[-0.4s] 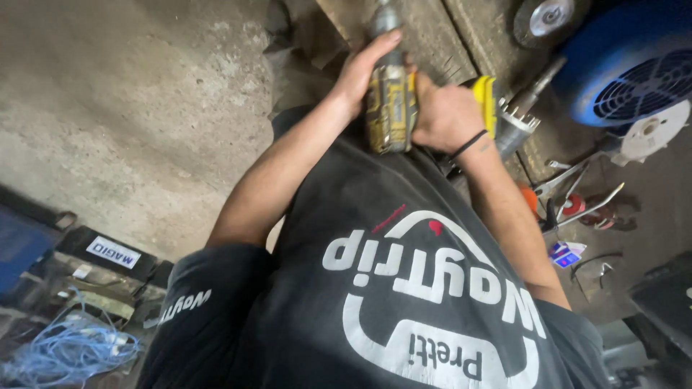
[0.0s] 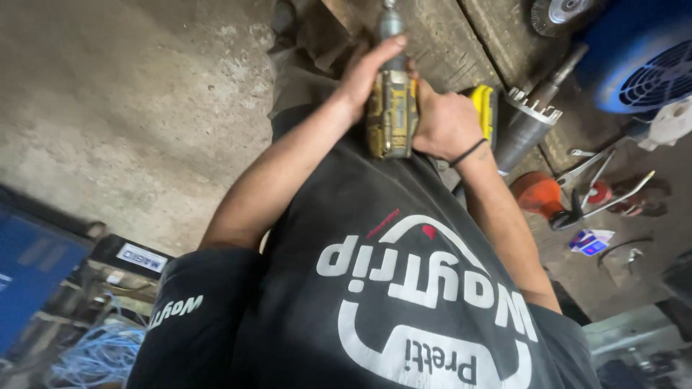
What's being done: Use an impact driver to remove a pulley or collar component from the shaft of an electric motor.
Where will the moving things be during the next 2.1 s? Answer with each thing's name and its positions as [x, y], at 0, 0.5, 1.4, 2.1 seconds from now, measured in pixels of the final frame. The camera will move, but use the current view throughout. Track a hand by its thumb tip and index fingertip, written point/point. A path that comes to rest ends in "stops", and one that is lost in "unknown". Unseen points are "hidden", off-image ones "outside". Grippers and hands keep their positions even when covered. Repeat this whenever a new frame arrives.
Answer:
yellow and black cordless impact driver: [394, 105] [346, 104] [279, 64] [257, 38]
left hand: [394, 41]/[403, 45] [364, 39]/[375, 45] outside/[330, 6] outside
right hand: [403, 127]/[412, 89] [361, 128]/[378, 94] [299, 96]/[318, 74] [281, 81]/[301, 58]

